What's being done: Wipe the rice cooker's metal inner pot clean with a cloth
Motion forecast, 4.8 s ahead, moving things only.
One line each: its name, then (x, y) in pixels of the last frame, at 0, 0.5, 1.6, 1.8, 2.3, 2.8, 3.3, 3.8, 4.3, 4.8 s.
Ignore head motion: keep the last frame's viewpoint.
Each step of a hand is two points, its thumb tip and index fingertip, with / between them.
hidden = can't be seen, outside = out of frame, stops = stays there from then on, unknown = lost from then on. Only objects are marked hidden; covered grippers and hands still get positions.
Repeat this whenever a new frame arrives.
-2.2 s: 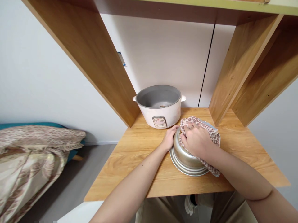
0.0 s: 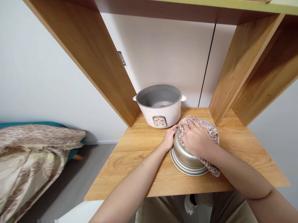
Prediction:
right hand: (183, 133)/(184, 126) (184, 134)/(184, 131) (184, 135)/(182, 127) (184, 135)/(183, 129) (183, 135)/(182, 129) (184, 135)/(183, 130) stops

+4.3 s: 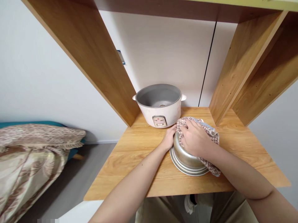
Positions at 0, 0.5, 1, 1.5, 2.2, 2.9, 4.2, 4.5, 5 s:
right hand: (183, 135)/(182, 131) (183, 135)/(182, 131) (183, 135)/(182, 131) (183, 135)/(182, 132) (184, 134)/(184, 129) (184, 133)/(185, 131) (183, 134)/(184, 127) (182, 135)/(181, 122) (182, 135)/(181, 123)

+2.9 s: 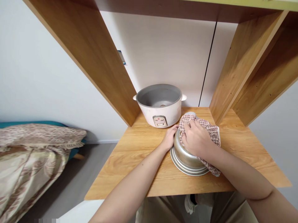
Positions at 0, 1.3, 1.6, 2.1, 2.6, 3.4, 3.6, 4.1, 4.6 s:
right hand: (184, 133)/(185, 131) (184, 133)/(185, 127) (182, 135)/(182, 122) (182, 135)/(181, 123) (182, 134)/(181, 126) (182, 134)/(182, 122) (183, 133)/(188, 120) (183, 134)/(184, 121) (183, 133)/(184, 121)

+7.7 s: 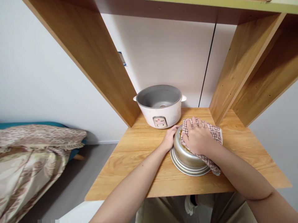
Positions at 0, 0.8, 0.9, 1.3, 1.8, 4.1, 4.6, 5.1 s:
pink and white checked cloth: (209, 133) (206, 131) (206, 131) (207, 131) (207, 131) (205, 128) stops
right hand: (184, 134)/(188, 120) (183, 132)/(185, 131) (183, 132)/(185, 131) (182, 132)/(186, 130) (184, 132)/(186, 131) (184, 132)/(185, 129) (185, 133)/(184, 129) (185, 133)/(184, 131)

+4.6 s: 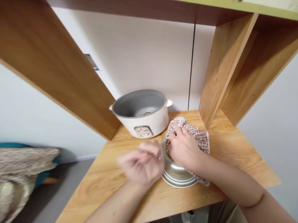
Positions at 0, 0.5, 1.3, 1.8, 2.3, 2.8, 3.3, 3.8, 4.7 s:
pink and white checked cloth: (194, 136) (193, 137) (188, 138) (186, 137) (188, 140) (190, 143) (187, 139) (187, 140) (189, 142)
left hand: (145, 148)/(146, 139) (158, 136)/(158, 146) (161, 137)/(166, 142) (160, 138)/(168, 138) (160, 136)/(162, 144) (161, 137)/(160, 145) (161, 137)/(163, 144) (162, 136)/(164, 143) (161, 136)/(161, 145)
right hand: (172, 144)/(171, 138) (171, 144)/(170, 141) (168, 148)/(166, 148) (167, 148)/(165, 150) (164, 150)/(163, 133) (171, 137)/(168, 131) (165, 154)/(165, 134) (167, 144)/(165, 133) (168, 145)/(167, 129)

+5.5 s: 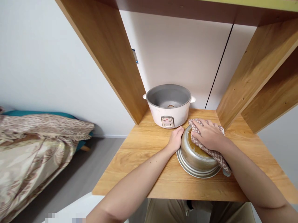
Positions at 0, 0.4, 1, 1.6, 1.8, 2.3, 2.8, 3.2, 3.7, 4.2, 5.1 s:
left hand: (184, 128)/(182, 135) (184, 128)/(182, 135) (184, 128)/(185, 134) (184, 128)/(187, 134) (183, 128)/(189, 126) (184, 128)/(189, 130) (183, 127)/(188, 130) (183, 128)/(187, 132) (183, 128)/(189, 127) stops
right hand: (193, 131)/(192, 120) (195, 129)/(192, 120) (188, 142)/(188, 126) (187, 142)/(190, 125) (186, 146)/(186, 127) (187, 141)/(188, 126) (188, 138)/(193, 133) (188, 138)/(192, 137) (188, 138)/(192, 137) (187, 137)/(192, 136) (193, 135)/(194, 141)

